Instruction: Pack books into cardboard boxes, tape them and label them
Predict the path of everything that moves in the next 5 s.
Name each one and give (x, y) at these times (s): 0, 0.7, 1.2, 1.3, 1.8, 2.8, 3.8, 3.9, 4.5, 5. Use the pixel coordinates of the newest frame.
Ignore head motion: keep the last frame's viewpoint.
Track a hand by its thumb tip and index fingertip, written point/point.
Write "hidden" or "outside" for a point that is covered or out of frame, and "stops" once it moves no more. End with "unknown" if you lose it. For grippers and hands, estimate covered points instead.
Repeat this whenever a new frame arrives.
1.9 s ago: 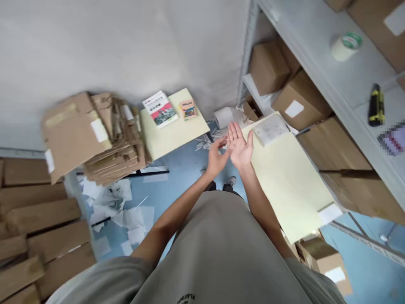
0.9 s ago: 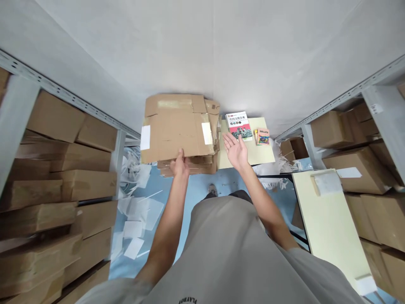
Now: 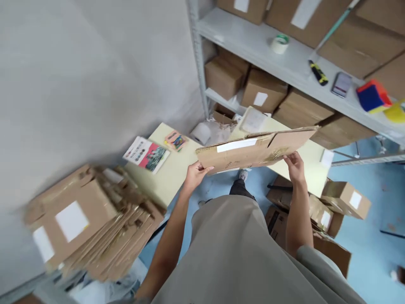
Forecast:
brown cardboard box: (254, 149) (300, 140) (305, 145) (305, 142) (299, 133) (303, 130) (297, 132) (297, 133) (297, 135) (298, 136)
left hand: (216, 167)/(205, 169) (275, 129)/(273, 126) (284, 122)/(282, 126) (290, 123)/(288, 125) (291, 122)/(281, 123) (291, 127)/(283, 126) (289, 127)/(286, 118) (290, 126)/(286, 118) (293, 119)/(285, 120) (291, 118)/(284, 121)
right hand: (283, 155)/(286, 153) (323, 155)/(325, 157) (333, 151)/(322, 149) (336, 150)/(322, 149) (327, 136)/(314, 141) (328, 141)/(319, 145) (324, 135)/(317, 132) (323, 135)/(316, 132) (324, 135)/(313, 136) (326, 137)/(316, 136)

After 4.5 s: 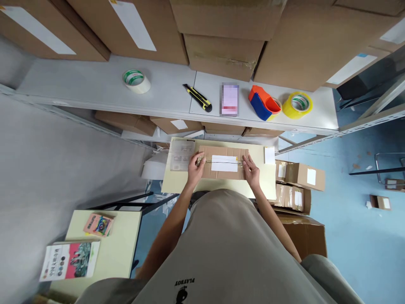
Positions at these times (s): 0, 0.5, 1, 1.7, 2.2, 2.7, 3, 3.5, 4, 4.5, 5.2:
orange and blue tape dispenser: (264, 103) (264, 103) (264, 103) (263, 99) (237, 152) (223, 166) (221, 168) (226, 164) (203, 160) (199, 159) (207, 161)
left hand: (205, 157)/(204, 154) (203, 157)/(204, 155) (209, 155)/(206, 154) (253, 124)/(252, 119) (230, 167)/(226, 166) (209, 155)/(208, 151) (211, 156)/(208, 157) (190, 159)/(190, 164) (192, 160)/(195, 166) (206, 159)/(206, 164) (215, 169)/(216, 159)
right hand: (243, 161)/(241, 156) (246, 162)/(243, 156) (247, 162)/(246, 156) (258, 110)/(265, 105) (230, 164)/(228, 156) (224, 177)/(228, 169) (220, 177)/(230, 172) (221, 168)/(245, 168) (198, 163)/(224, 163) (192, 161)/(215, 160) (202, 162)/(223, 165)

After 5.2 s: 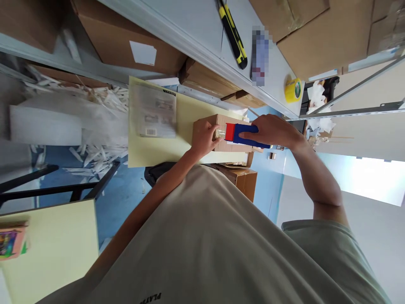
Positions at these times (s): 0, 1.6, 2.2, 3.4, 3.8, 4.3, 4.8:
brown cardboard box: (225, 135) (226, 136) (226, 135) (240, 137) (240, 137) (236, 134) (245, 136)
orange and blue tape dispenser: (246, 134) (274, 141) (266, 142) (293, 91) (279, 77) (282, 80) (282, 80)
left hand: (219, 139)/(220, 128) (207, 126)/(204, 135) (207, 125)/(205, 136) (279, 103)/(285, 93) (266, 106)/(270, 91) (217, 134)/(207, 133) (222, 135)/(215, 145)
right hand: (238, 135)/(256, 139) (267, 141)/(273, 144) (261, 143)/(264, 145) (286, 99)/(283, 95) (275, 86)/(276, 76) (248, 139)/(241, 135) (258, 139)/(250, 136)

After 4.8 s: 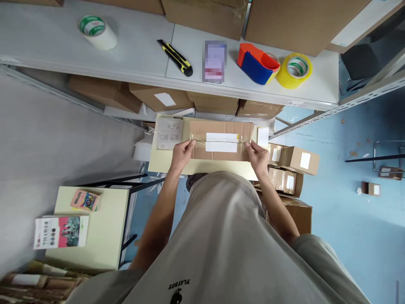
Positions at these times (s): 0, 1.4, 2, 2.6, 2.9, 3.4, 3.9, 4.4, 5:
book in white foam sleeve: (169, 133) (169, 133) (169, 133) (169, 133) (169, 132) (177, 137) (170, 138) (172, 128) (207, 117)
left hand: (194, 141)/(189, 152) (192, 138)/(198, 144) (180, 137)/(181, 141) (177, 133)/(180, 136) (160, 138)/(158, 136) (165, 143)/(167, 136) (159, 135)/(162, 136) (143, 130)/(149, 132) (187, 121)/(189, 112)
right hand: (245, 143)/(245, 142) (249, 143)/(247, 154) (256, 137)/(256, 146) (248, 133)/(252, 132) (182, 150)/(181, 145) unknown

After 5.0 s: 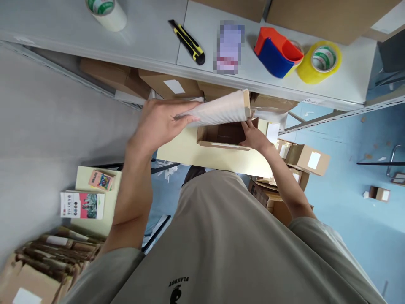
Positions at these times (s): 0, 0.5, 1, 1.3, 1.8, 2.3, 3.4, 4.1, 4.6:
brown cardboard box: (225, 135) (227, 137) (225, 137) (223, 136) (227, 134) (222, 132) (215, 131) (215, 132) (210, 133)
book in white foam sleeve: (216, 110) (233, 122) (230, 128) (219, 127) (234, 135) (220, 132) (220, 132) hidden hidden
left hand: (196, 115)/(199, 105) (220, 123)/(225, 115) (221, 126)/(226, 120) (206, 127)/(211, 121) (223, 136)/(228, 135) (207, 135)/(208, 126) (195, 142)/(194, 142) (195, 132)/(196, 127) (190, 131)/(190, 128)
right hand: (234, 144)/(236, 121) (245, 143)/(247, 116) (248, 125)/(249, 102) (248, 117)/(238, 120) (252, 126)/(245, 123) (241, 130)/(241, 120) unknown

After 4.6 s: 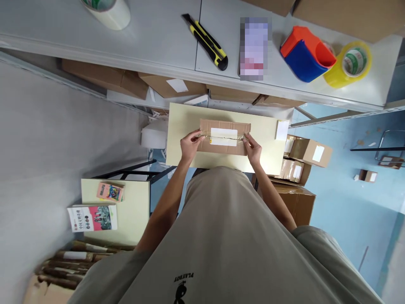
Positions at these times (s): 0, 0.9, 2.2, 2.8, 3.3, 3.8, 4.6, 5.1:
orange and blue tape dispenser: (307, 55) (307, 55) (300, 51) (247, 134) (213, 153) (207, 157) (212, 136) (207, 133)
left hand: (204, 136)/(202, 132) (203, 136)/(201, 133) (281, 81)/(278, 74) (239, 149)/(236, 146) (202, 157)/(197, 144) (192, 152)/(191, 152) (192, 133)/(189, 137) (203, 136)/(200, 137)
right hand: (244, 139)/(243, 135) (245, 140)/(243, 137) (299, 52)/(311, 49) (245, 143)/(244, 139) (213, 163)/(221, 156) (205, 168)/(212, 156) (201, 139)/(227, 144) (193, 136)/(216, 133)

